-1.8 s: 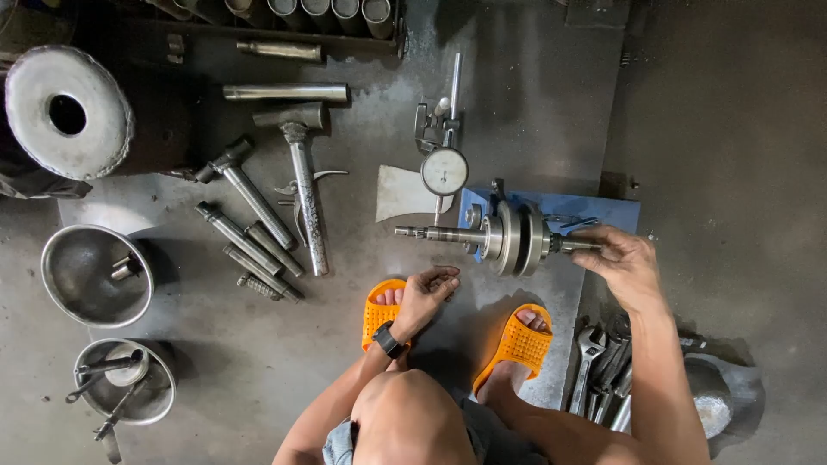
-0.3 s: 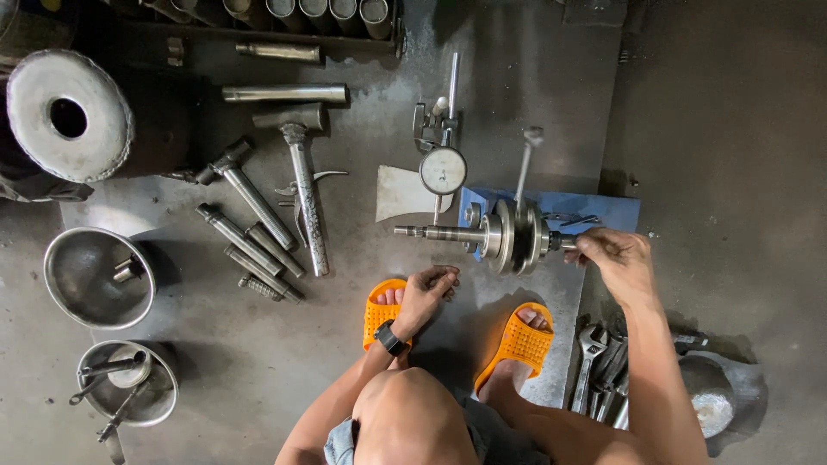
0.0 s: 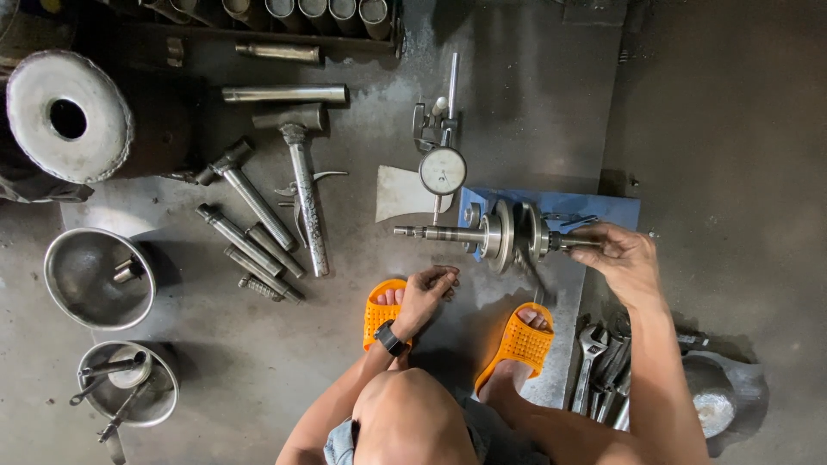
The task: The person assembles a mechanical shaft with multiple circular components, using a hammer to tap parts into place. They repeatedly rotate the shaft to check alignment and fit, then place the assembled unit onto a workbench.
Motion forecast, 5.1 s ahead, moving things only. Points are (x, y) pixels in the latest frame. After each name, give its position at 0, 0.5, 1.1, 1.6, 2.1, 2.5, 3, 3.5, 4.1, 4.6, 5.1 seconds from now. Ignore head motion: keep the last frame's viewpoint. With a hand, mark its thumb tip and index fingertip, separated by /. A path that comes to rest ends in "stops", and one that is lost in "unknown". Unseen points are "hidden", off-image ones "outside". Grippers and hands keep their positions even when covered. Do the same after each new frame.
steel crankshaft with connecting rod: (512, 236) (512, 238) (512, 237) (512, 237) (511, 236) (508, 237) (481, 334) (343, 378) (263, 360) (260, 366) (263, 368)
left hand: (454, 273)/(457, 272) (456, 273)/(457, 272) (455, 273)/(457, 273) (454, 272)/(456, 272) (450, 266)/(452, 266) (462, 242)/(464, 258) (394, 417)/(388, 390) (296, 438)/(301, 416) (230, 413)/(227, 408) (238, 419)/(240, 408) (306, 419)/(310, 407)
right hand: (569, 252)/(577, 236) (593, 231)/(577, 236) (573, 253)/(580, 239) (586, 239)/(576, 232) (572, 250)/(578, 235) (566, 255)/(573, 238) (558, 387)/(556, 370) (343, 431)/(350, 417) (257, 356)/(257, 354) (256, 306)/(264, 302) (246, 318)/(268, 310)

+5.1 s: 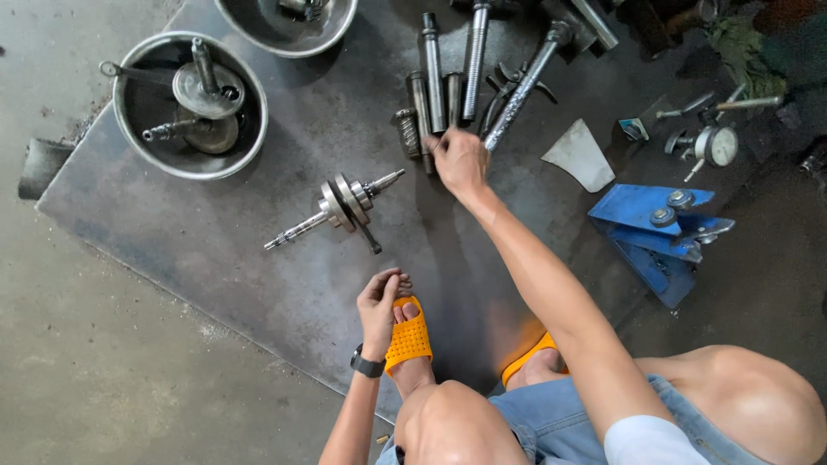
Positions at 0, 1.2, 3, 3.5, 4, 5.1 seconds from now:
steel crankshaft with connecting rod: (345, 203) (345, 203) (345, 203) (345, 203) (346, 209) (764, 261)
small steel hammer: (477, 52) (479, 57) (515, 183) (469, 139) (464, 108) (464, 108)
short ribbed metal punch: (408, 133) (408, 133) (346, 187) (359, 151) (400, 116) (400, 116)
short dark steel chisel: (454, 101) (454, 127) (495, 42) stops
left hand: (394, 277)/(398, 270) (469, 138)/(451, 128) (338, 215)/(323, 199) (368, 172)/(350, 180) (322, 244)/(329, 240) (825, 241)/(824, 234)
right hand: (427, 138)/(442, 150) (465, 53)/(486, 47) (529, 222)/(473, 178) (451, 143)/(457, 137) (416, 168)/(398, 144) outside

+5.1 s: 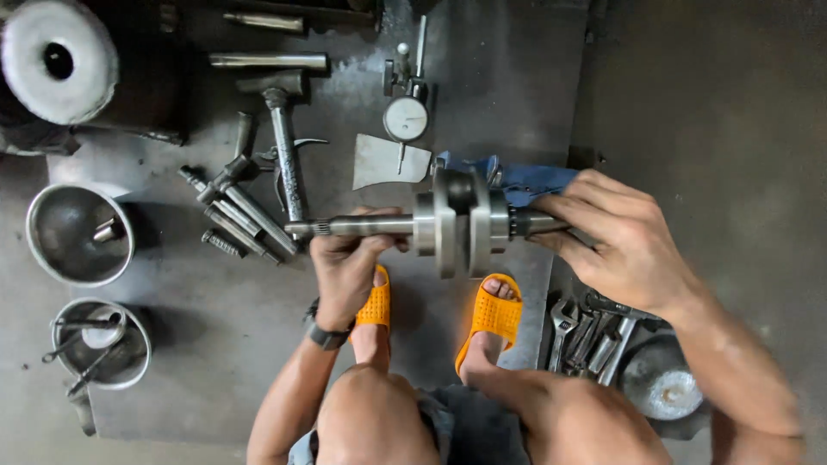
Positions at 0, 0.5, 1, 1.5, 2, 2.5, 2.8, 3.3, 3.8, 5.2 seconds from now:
steel crankshaft with connecting rod: (461, 222) (478, 202) (474, 194) (474, 196) stops
left hand: (392, 233)/(397, 222) (427, 198)/(432, 206) (425, 189)/(427, 198) (417, 216)/(420, 215) (431, 252)/(434, 252) (429, 250)/(432, 250) stops
right hand: (528, 232)/(533, 208) (518, 196)/(519, 184) (508, 189)/(512, 179) (526, 182)/(527, 216) (523, 197)/(528, 188) (527, 196)/(530, 194) (530, 193)/(527, 197) (525, 191)/(524, 195) (524, 200)/(527, 193) (519, 205)/(528, 189)

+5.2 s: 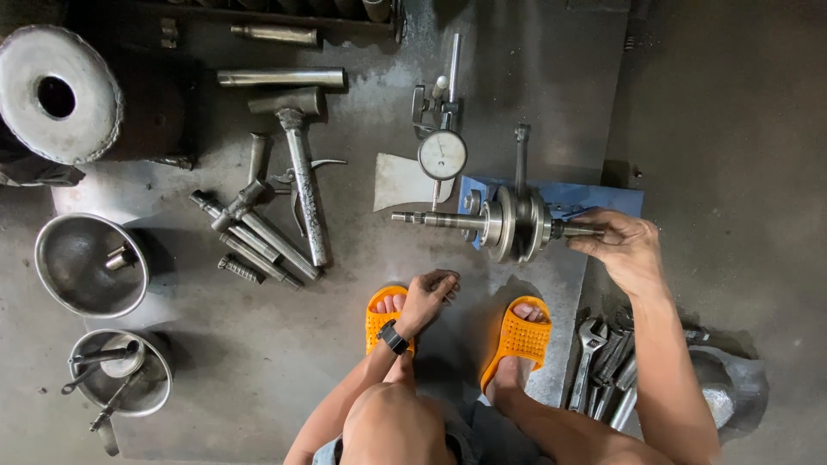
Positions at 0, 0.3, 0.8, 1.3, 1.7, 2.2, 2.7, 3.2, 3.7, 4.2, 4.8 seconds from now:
right hand: (565, 243)/(575, 226) (570, 233)/(566, 234) (565, 239)/(569, 224) (580, 227)/(569, 224) (571, 230)/(571, 239) (581, 230)/(567, 214) (569, 233)/(572, 226) (583, 225)/(569, 224) (568, 235)/(573, 231) (589, 229)/(574, 208) (566, 232)/(568, 241)

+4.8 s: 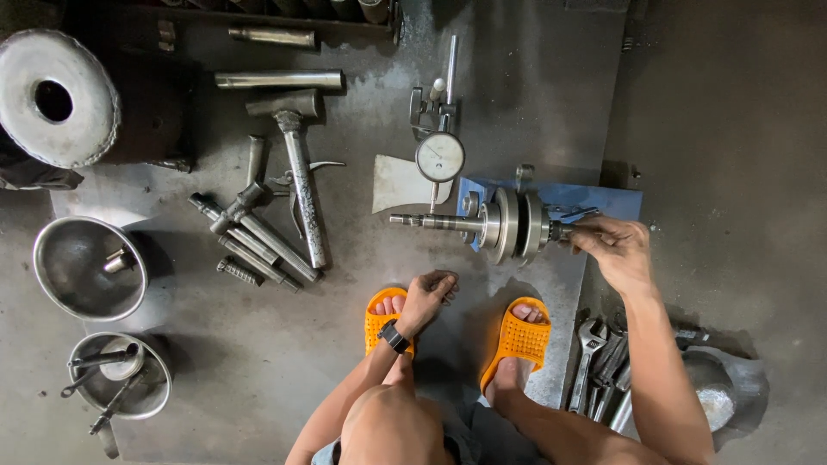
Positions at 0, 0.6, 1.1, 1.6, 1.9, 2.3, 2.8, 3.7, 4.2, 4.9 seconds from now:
steel crankshaft with connecting rod: (513, 226) (511, 227) (650, 342) (782, 411) outside (794, 448) (670, 360) (513, 228) stops
left hand: (454, 276)/(455, 279) (464, 229)/(464, 226) (715, 335)/(711, 337) (680, 354)/(677, 332) (658, 319)/(651, 290) (630, 343)/(634, 333) (611, 365)/(604, 335) (470, 235)/(466, 236) (456, 272)/(452, 263) (459, 287)/(459, 284)
right hand: (566, 233)/(567, 241) (561, 239)/(570, 238) (697, 361)/(655, 263) (792, 423)/(799, 424) outside (786, 436)/(823, 444) (672, 416)/(731, 306) (549, 243)/(557, 223) (577, 224)/(573, 254) (570, 239)/(570, 232)

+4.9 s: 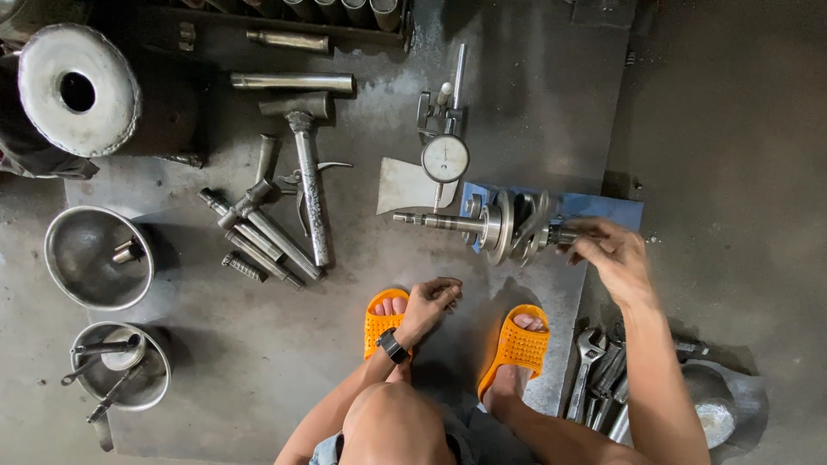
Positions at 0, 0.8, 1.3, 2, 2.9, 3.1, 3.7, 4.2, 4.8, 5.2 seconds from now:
steel crankshaft with connecting rod: (514, 227) (513, 228) (543, 285) (752, 401) (710, 392) (645, 364) (512, 237) (512, 228) stops
left hand: (460, 287)/(460, 285) (457, 263)/(457, 255) (477, 262)/(506, 262) (619, 337)/(629, 323) (625, 339)/(623, 327) (616, 363)/(616, 335) (471, 244)/(466, 247) (470, 235)/(467, 226) (465, 297)/(463, 287) (463, 290)/(463, 282)
right hand: (570, 240)/(570, 233) (581, 233)/(567, 222) (589, 313)/(584, 273) (739, 406)/(775, 412) (695, 412)/(741, 391) (633, 429)/(684, 325) (557, 248)/(565, 238) (555, 243)/(565, 225) (565, 234)/(561, 249) (575, 232)/(566, 239)

